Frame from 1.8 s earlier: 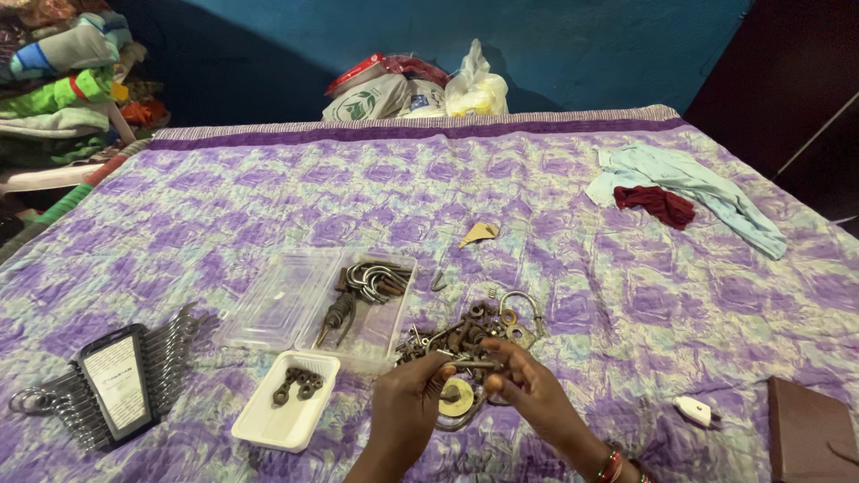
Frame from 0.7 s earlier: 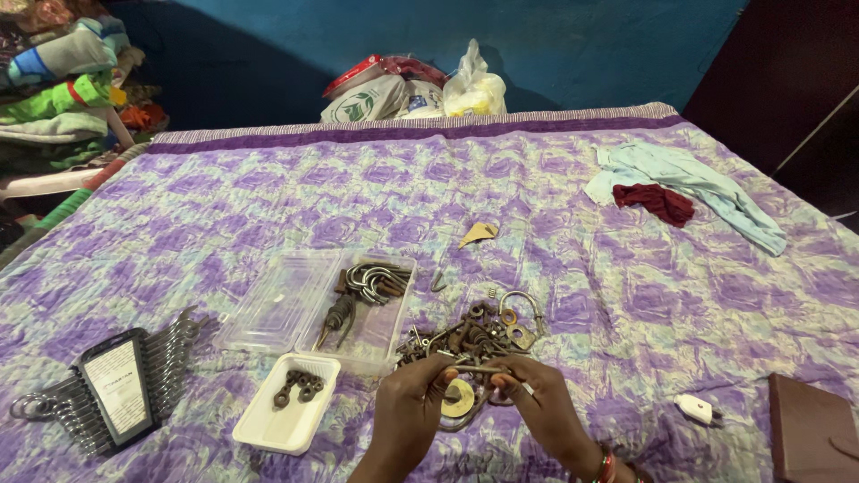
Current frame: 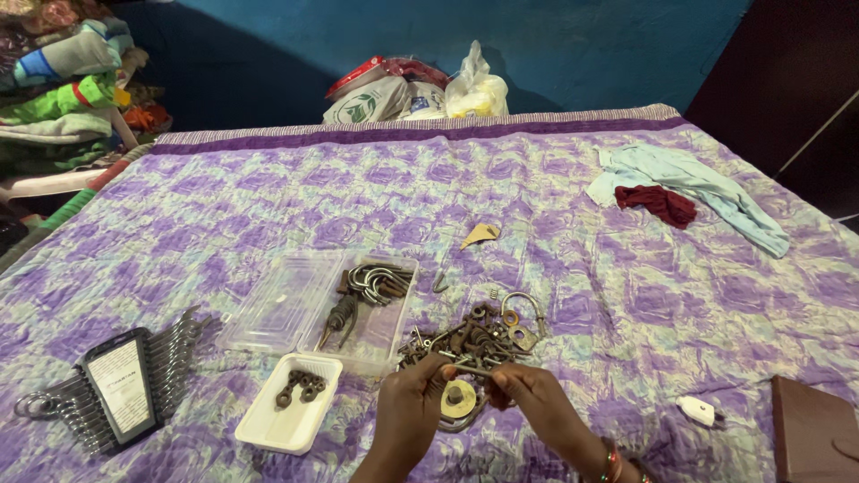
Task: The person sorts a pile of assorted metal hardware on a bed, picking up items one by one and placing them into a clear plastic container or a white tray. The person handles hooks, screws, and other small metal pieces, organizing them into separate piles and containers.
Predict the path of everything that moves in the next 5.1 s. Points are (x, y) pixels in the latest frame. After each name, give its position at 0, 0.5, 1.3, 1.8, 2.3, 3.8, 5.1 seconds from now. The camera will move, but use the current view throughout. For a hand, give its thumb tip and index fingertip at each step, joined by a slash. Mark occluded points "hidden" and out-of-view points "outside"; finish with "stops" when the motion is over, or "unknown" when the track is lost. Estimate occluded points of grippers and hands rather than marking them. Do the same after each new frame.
right hand: (492, 373)/(490, 398) (496, 371)/(484, 401) (496, 379)/(497, 393) (492, 381)/(471, 384) (486, 397)/(495, 357) (501, 365)/(485, 388) (497, 377)/(485, 369)

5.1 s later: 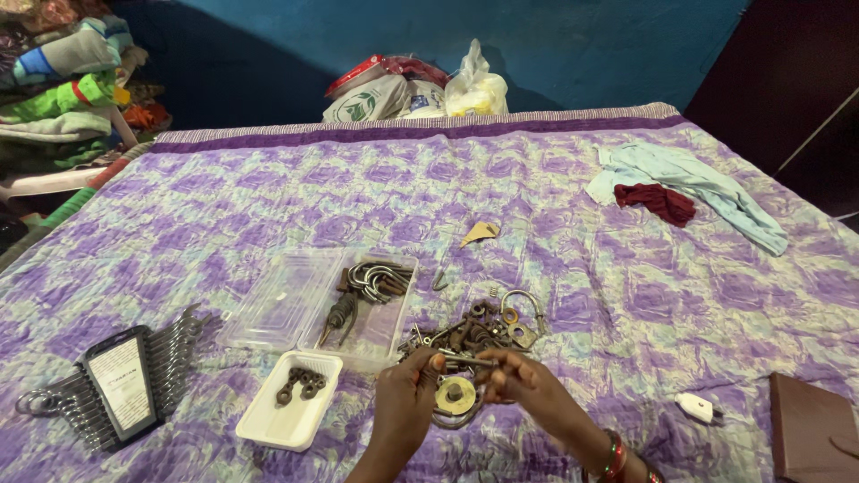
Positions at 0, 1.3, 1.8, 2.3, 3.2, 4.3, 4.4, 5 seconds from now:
long steel bolt: (466, 360) (464, 359) (411, 346) (260, 306) (307, 320) hidden hidden hidden
small metal nut: (491, 364) (492, 363) (486, 394) hidden hidden hidden hidden hidden
left hand: (443, 355)/(441, 368) (440, 354)/(438, 367) (395, 343)/(399, 345) (239, 324)/(256, 332) (286, 323)/(301, 327) (265, 312)/(279, 309) stops
right hand: (494, 374)/(483, 366) (488, 386)/(494, 353) (496, 397)/(490, 390) (390, 405)/(385, 401) (322, 328)/(315, 313) (407, 254)/(409, 256) (408, 253)/(410, 256) (404, 260)/(397, 261)

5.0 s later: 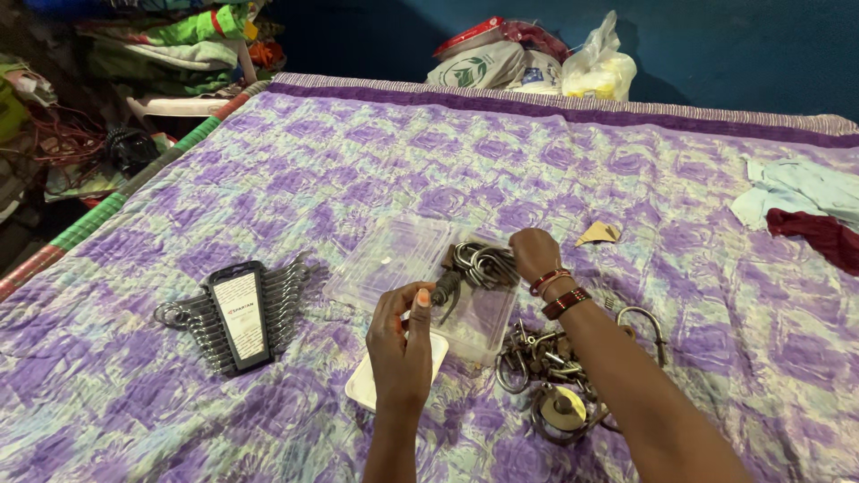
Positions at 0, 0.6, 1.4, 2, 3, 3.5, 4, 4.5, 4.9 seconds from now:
short metal bolt: hidden hidden (601, 330) (590, 376) (588, 389) (605, 382) (608, 380) (599, 386) (606, 371)
rusty hex nut: hidden hidden hidden hidden hidden hidden (587, 372) (569, 376) (494, 321)
left hand: (424, 291)/(430, 287) (432, 297)/(436, 293) (544, 358)/(537, 351) (584, 390)/(578, 368) (558, 362)/(554, 398) (608, 388)/(597, 376) (581, 380)/(580, 362) (552, 363)/(564, 379) (492, 317)/(504, 328)
right hand: (525, 250)/(516, 249) (546, 261)/(541, 260) (611, 336)/(600, 324) (614, 380)/(603, 367) (622, 425)/(615, 405) (620, 386)/(616, 371) (622, 391)/(625, 375) (623, 410)/(626, 398) (613, 376)/(614, 366)

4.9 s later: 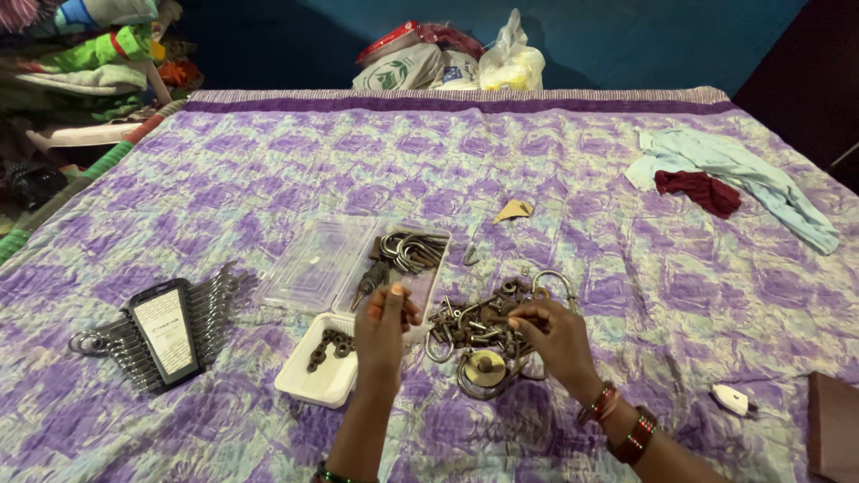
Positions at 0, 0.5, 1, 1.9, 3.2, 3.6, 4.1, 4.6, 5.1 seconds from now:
short metal bolt: (507, 322) (435, 242) hidden hidden hidden hidden hidden hidden hidden
rusty hex nut: (400, 291) (352, 280) hidden hidden hidden hidden hidden hidden hidden
thick rusty bolt: hidden hidden hidden hidden (465, 304) (476, 326) stops
left hand: (397, 288)/(410, 296) (346, 279)/(362, 283) (325, 282)/(326, 288) (336, 334)/(315, 340) (453, 318)/(465, 319) (463, 334)/(468, 319) (466, 334)/(470, 326) (471, 332)/(472, 341) (472, 329)/(469, 341)
right hand: (512, 325)/(514, 316) (432, 247)/(436, 241) (426, 253)/(425, 251) (538, 325)/(537, 321) (469, 361)/(465, 344) (492, 321)/(485, 317) (495, 334)/(492, 316) (493, 342)/(498, 320) (498, 338)/(492, 316)

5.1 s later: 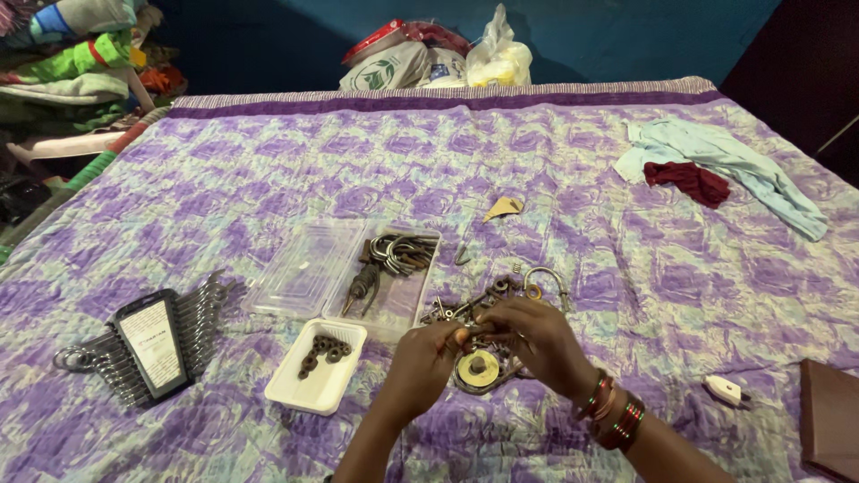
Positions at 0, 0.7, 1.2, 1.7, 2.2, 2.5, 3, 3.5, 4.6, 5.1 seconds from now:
left hand: (465, 332)/(462, 344) (467, 331)/(467, 347) (458, 327)/(460, 343) (447, 324)/(447, 341) (458, 331)/(458, 345) (455, 326)/(456, 345) (461, 333)/(460, 348) (457, 325)/(458, 344) (463, 334)/(450, 338) (456, 328)/(464, 357)
right hand: (491, 340)/(484, 318) (490, 340)/(487, 323) (490, 336)/(484, 314) (496, 325)/(489, 306) (493, 318)/(482, 304) (493, 327)/(484, 315) (496, 335)/(491, 317) (492, 326)/(487, 293) (493, 320)/(478, 333) (491, 337)/(487, 309)

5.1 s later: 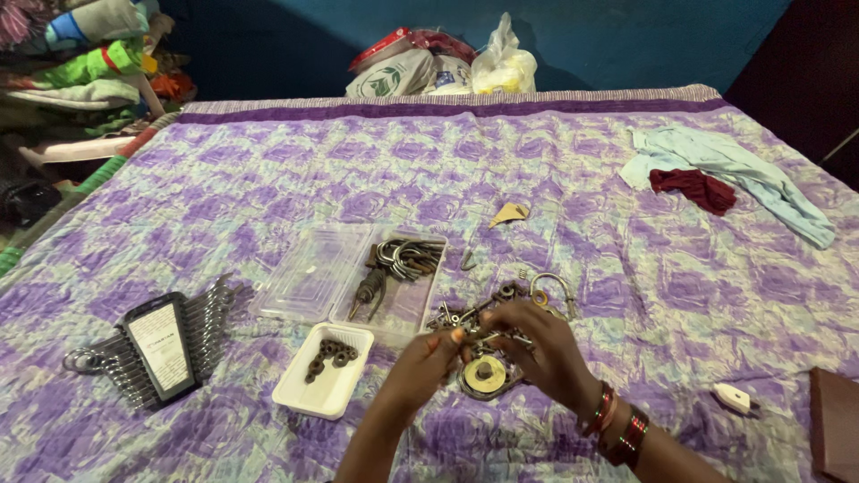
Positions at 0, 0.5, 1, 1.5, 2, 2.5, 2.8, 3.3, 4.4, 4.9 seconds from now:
thick rusty bolt: (474, 333) (477, 331) (475, 331) (468, 338) (470, 335) (472, 349) (475, 331) (468, 340) (309, 275) (307, 284)
small rusty nut: hidden hidden hidden hidden hidden hidden hidden (486, 335) (431, 339) (340, 318)
left hand: (458, 332)/(466, 361) (466, 335)/(454, 336) (459, 336)/(457, 339) (453, 325)/(464, 358) (459, 332)/(454, 334) (459, 334)/(464, 366) (466, 330)/(456, 325) (453, 326)/(465, 354) (285, 291)/(300, 286) (286, 292)/(299, 287)
right hand: (493, 341)/(489, 313) (494, 329)/(485, 321) (506, 322)/(487, 316) (499, 345)/(491, 331) (497, 321)/(478, 329) (503, 357)/(488, 341) (504, 321)/(481, 326) (496, 349)/(493, 333) (448, 356)/(435, 348) (342, 313)/(336, 308)

